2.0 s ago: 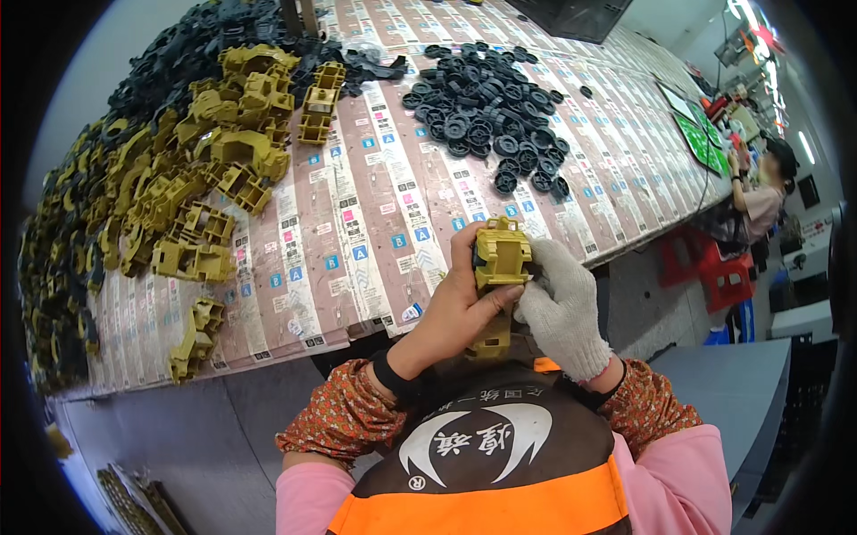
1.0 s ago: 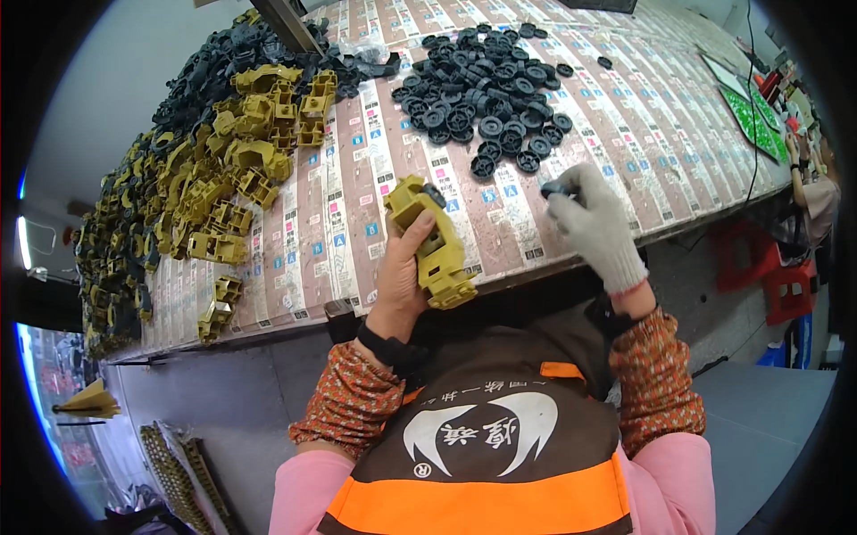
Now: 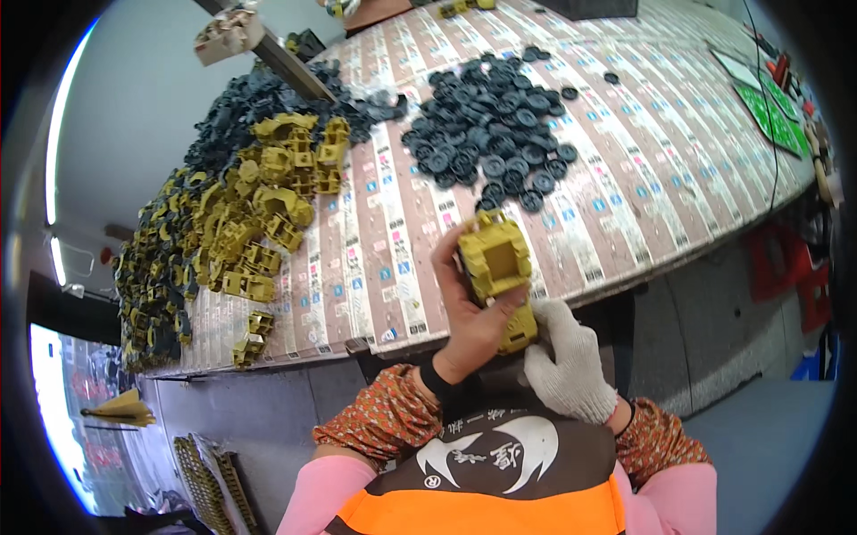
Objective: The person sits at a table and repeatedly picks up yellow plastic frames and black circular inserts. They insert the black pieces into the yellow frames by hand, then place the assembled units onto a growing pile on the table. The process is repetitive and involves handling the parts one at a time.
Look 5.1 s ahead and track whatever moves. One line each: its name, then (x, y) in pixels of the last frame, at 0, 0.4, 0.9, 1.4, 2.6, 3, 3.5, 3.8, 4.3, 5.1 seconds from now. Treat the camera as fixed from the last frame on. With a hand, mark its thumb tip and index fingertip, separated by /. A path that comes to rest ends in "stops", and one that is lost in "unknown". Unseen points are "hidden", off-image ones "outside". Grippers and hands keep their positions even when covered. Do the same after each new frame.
yellow plastic frame: (499, 278) (486, 259) (387, 87) (425, 47) hidden hidden hidden hidden hidden hidden
black plastic wheel: (461, 241) (460, 246) (364, 82) hidden hidden hidden hidden hidden hidden hidden
left hand: (527, 284)/(461, 223) (502, 259)/(480, 250) (367, 90)/(372, 94) (497, 163)/(505, 153) (720, 178)/(719, 174) (705, 166)/(706, 164) (666, 160)/(660, 154) (663, 159)/(657, 155) (667, 156)/(661, 152) (701, 164)/(700, 163)
right hand: (533, 346)/(530, 310) (511, 318)/(529, 263) (622, 283)/(633, 254) (679, 215)/(681, 201) (657, 258)/(657, 254) (700, 315)/(696, 319) (720, 351)/(728, 347) (730, 331)/(740, 320) (723, 324)/(727, 318) (654, 366)/(654, 371)

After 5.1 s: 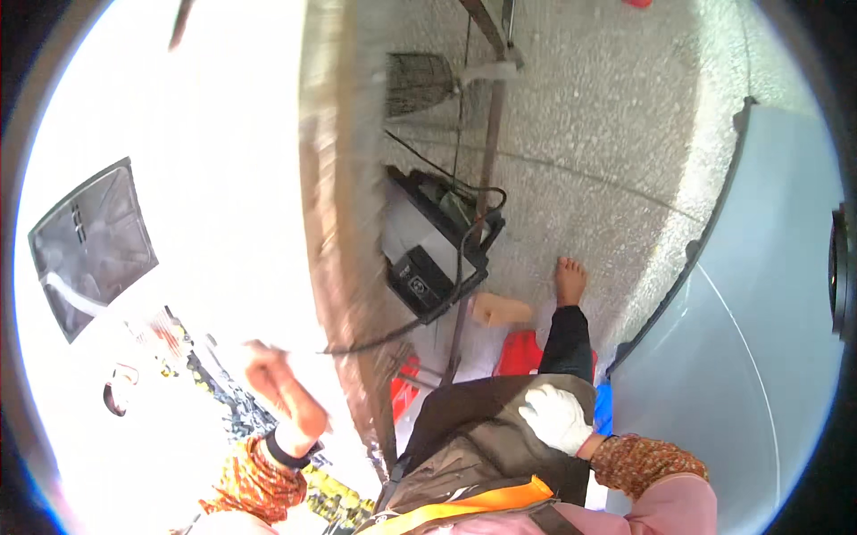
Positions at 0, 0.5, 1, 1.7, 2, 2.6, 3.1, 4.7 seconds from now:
yellow plastic frame: hidden hidden (279, 487) (280, 459) (312, 479) (383, 526) outside (375, 528)
left hand: (274, 366)/(273, 354) (311, 401)/(311, 373) (338, 491)/(333, 485) (294, 440)/(280, 444) (312, 469)/(306, 459) (387, 519)/(373, 503) (389, 529)/(381, 515) (393, 504)/(379, 494)
right hand: (521, 410)/(532, 402) (521, 394)/(519, 386) (547, 344)/(541, 324) (499, 381)/(492, 371) (452, 479)/(438, 481) (379, 526)/(373, 524) outside/(366, 534) (378, 512)/(370, 509)

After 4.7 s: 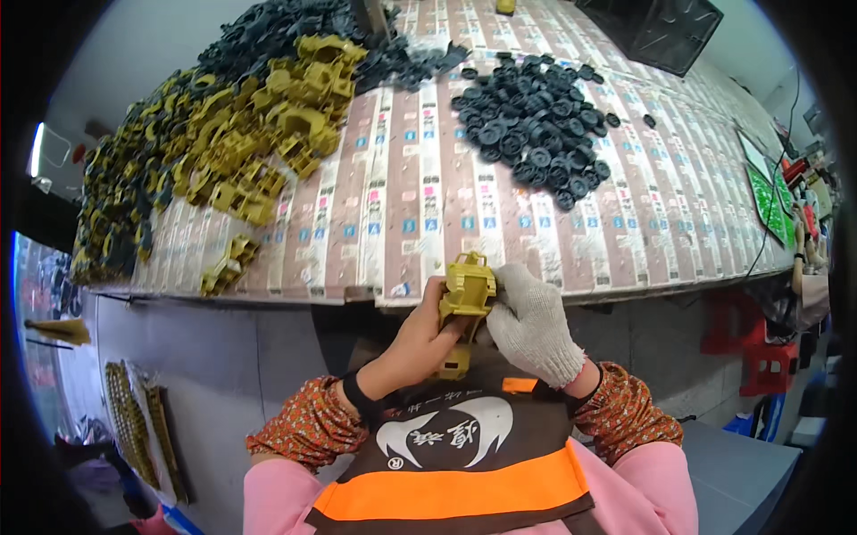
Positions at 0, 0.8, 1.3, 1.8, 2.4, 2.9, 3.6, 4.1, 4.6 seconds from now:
yellow plastic frame: (465, 308) (417, 234) (437, 167) (415, 213) (393, 244) (383, 249) (456, 252) (456, 256) hidden
black plastic wheel: hidden (421, 248) (432, 156) (415, 178) (400, 195) hidden hidden hidden hidden
black plastic wheel: (649, 120) (646, 127) (589, 150) (475, 257) (460, 270) (448, 281) hidden hidden hidden
left hand: (466, 318)/(459, 285) (407, 272)/(406, 265) (437, 183)/(440, 185) (430, 218)/(417, 203) (420, 238)/(402, 221) (422, 251)/(393, 227) (445, 259)/(429, 220) (433, 279)/(429, 185) (529, 352)/(545, 332)
right hand: (499, 299)/(493, 281) (649, 124)/(657, 122) (600, 153)/(595, 142) (479, 268)/(477, 251) (467, 283)/(465, 260) (465, 305)/(453, 278) (514, 209)/(502, 184) (571, 254)/(561, 217) (556, 121)/(526, 116)

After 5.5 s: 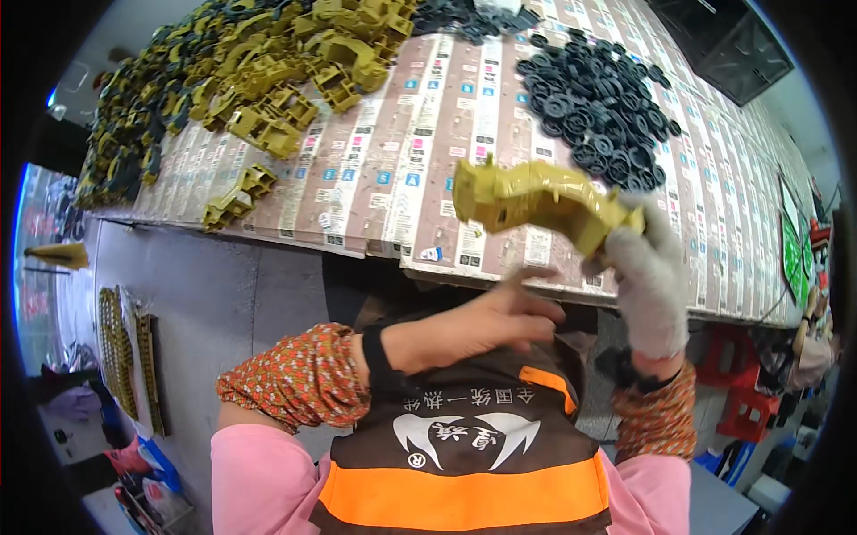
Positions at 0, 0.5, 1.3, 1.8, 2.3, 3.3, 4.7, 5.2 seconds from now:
yellow plastic frame: (546, 198) (446, 232) (449, 264) (470, 282) (476, 286) (461, 260) (446, 222) (501, 58)
black plastic wheel: hidden hidden (605, 212) (514, 239) (514, 242) (492, 209) (405, 193) hidden
left hand: (554, 329)/(559, 294) (433, 219)/(454, 208) (439, 221)/(464, 225) (485, 265)/(467, 220) (492, 271)/(469, 219) (471, 221)/(470, 210) (472, 221)/(412, 163) (346, 159)/(339, 132)
right hand: (615, 228)/(605, 199) (514, 291)/(521, 260) (596, 214)/(601, 205) (516, 255)/(510, 222) (517, 261)/(514, 223) (583, 152)/(592, 151) (480, 306)/(481, 241) (519, 67)/(513, 87)

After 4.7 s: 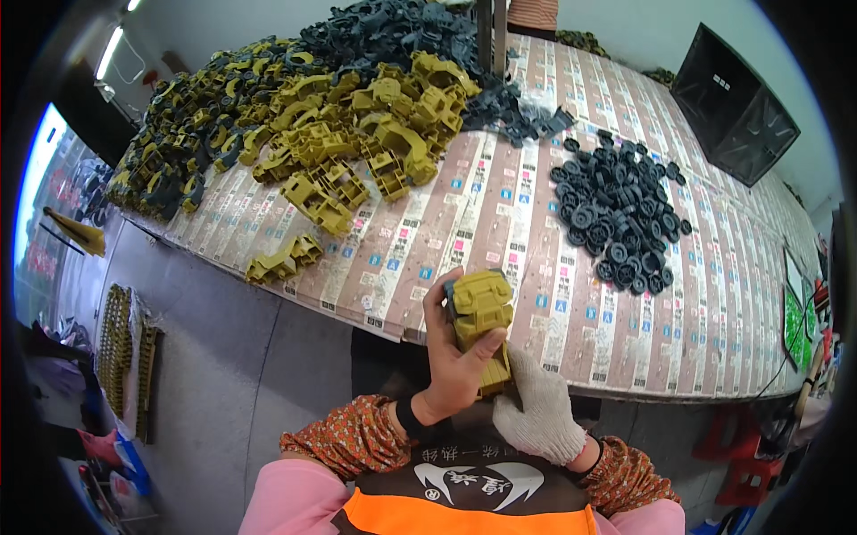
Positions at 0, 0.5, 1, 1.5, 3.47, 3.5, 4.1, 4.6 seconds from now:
yellow plastic frame: (483, 328) (541, 175) (566, 85) (566, 85) hidden hidden hidden hidden
yellow plastic frame: (319, 203) (319, 203) (335, 205) (317, 202) (485, 370) (487, 371) (503, 372) (466, 349)
black plastic wheel: hidden hidden hidden hidden (527, 335) (526, 338) (507, 317) (491, 299)
left hand: (505, 328)/(458, 272) (398, 253)/(393, 225) (337, 190)/(302, 167) (325, 193)/(291, 167) (508, 360)/(491, 315) (509, 363)/(492, 315) (525, 359)/(514, 315) (475, 309)/(478, 306)
right hand: (500, 396)/(507, 341) (555, 183)/(547, 200) (534, 168)/(533, 159) (643, 254)/(642, 250) (529, 354)/(528, 324) (527, 358)/(528, 325) (581, 314)/(574, 301) (612, 270)/(614, 262)

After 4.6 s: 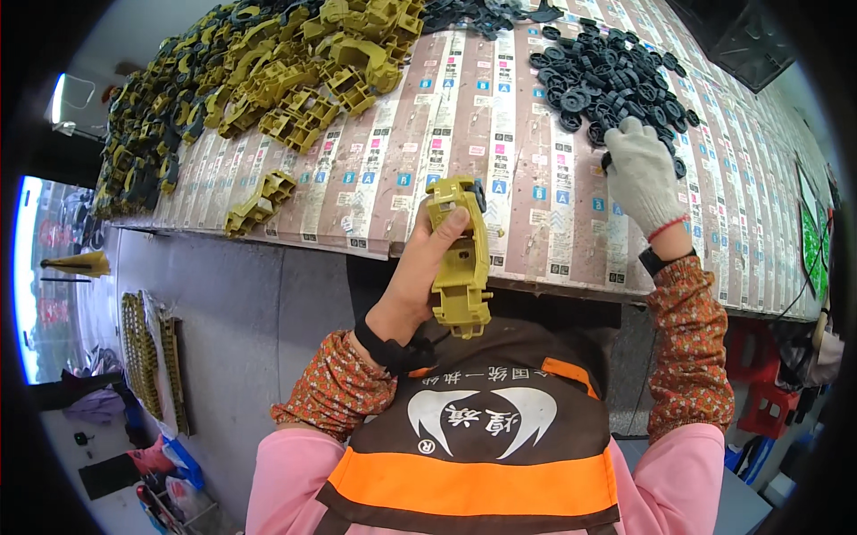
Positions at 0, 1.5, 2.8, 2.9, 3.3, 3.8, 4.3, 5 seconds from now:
yellow plastic frame: hidden hidden (493, 235) (496, 237) (503, 263) (515, 272) (536, 281) (488, 255)
black plastic wheel: hidden hidden (641, 170) (641, 172) (563, 224) (555, 236) (538, 225) (515, 210)
left hand: (459, 208)/(466, 206) (496, 243)/(452, 185) (500, 223)/(485, 186) (504, 224)/(490, 189) (518, 237)/(503, 207) (541, 272)/(510, 199) (550, 299)/(545, 221) (504, 225)/(490, 197)
right hand: (616, 158)/(617, 148) (514, 319)/(504, 276) (646, 174)/(654, 166) (643, 177)/(653, 169) (574, 227)/(563, 207) (562, 249)/(552, 220) (574, 278)/(564, 248) (622, 173)/(634, 169)

